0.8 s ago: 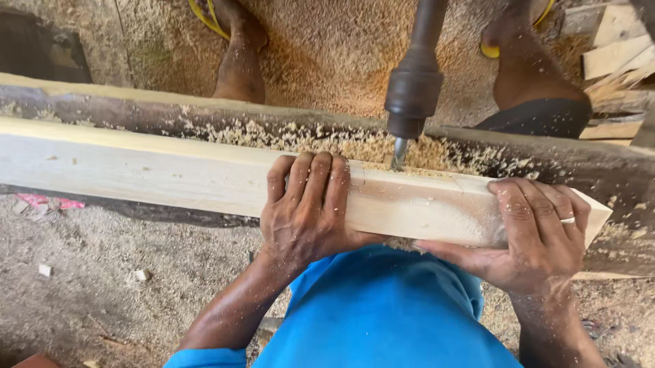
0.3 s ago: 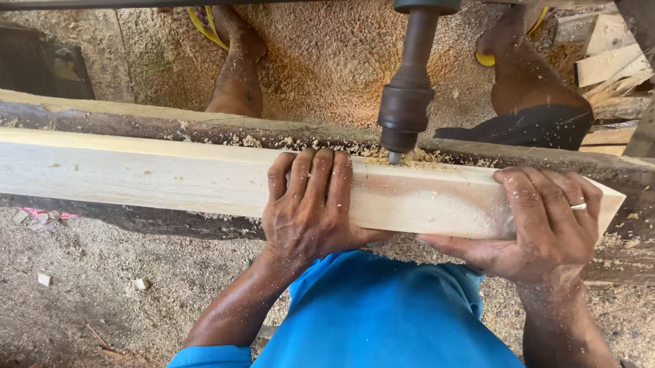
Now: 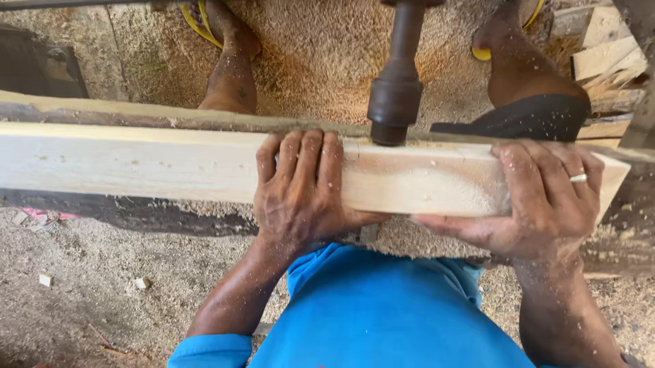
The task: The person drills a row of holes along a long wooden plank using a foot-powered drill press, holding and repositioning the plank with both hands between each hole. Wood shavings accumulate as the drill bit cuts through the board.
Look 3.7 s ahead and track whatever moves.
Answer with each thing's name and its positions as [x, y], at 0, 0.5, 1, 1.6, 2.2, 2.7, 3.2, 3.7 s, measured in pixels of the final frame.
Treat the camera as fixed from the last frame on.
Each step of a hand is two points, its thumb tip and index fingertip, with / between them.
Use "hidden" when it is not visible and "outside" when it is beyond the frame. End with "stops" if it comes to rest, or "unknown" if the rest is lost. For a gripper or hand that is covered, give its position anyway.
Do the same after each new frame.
long pale wooden plank: [312, 170] [296, 197] [316, 172] [300, 197] [306, 186] [303, 194] [329, 172] [310, 196]
left hand: [393, 209]/[328, 137] [390, 231]/[334, 168] [398, 204]/[334, 136] [392, 223]/[341, 165] [390, 213]/[343, 153] [393, 225]/[347, 163] [398, 194]/[351, 136] [383, 228]/[332, 164]
right hand: [422, 213]/[501, 164] [424, 252]/[490, 200] [427, 217]/[505, 158] [393, 248]/[455, 186] [396, 238]/[461, 177] [400, 243]/[463, 189] [404, 216]/[476, 159] [407, 243]/[467, 190]

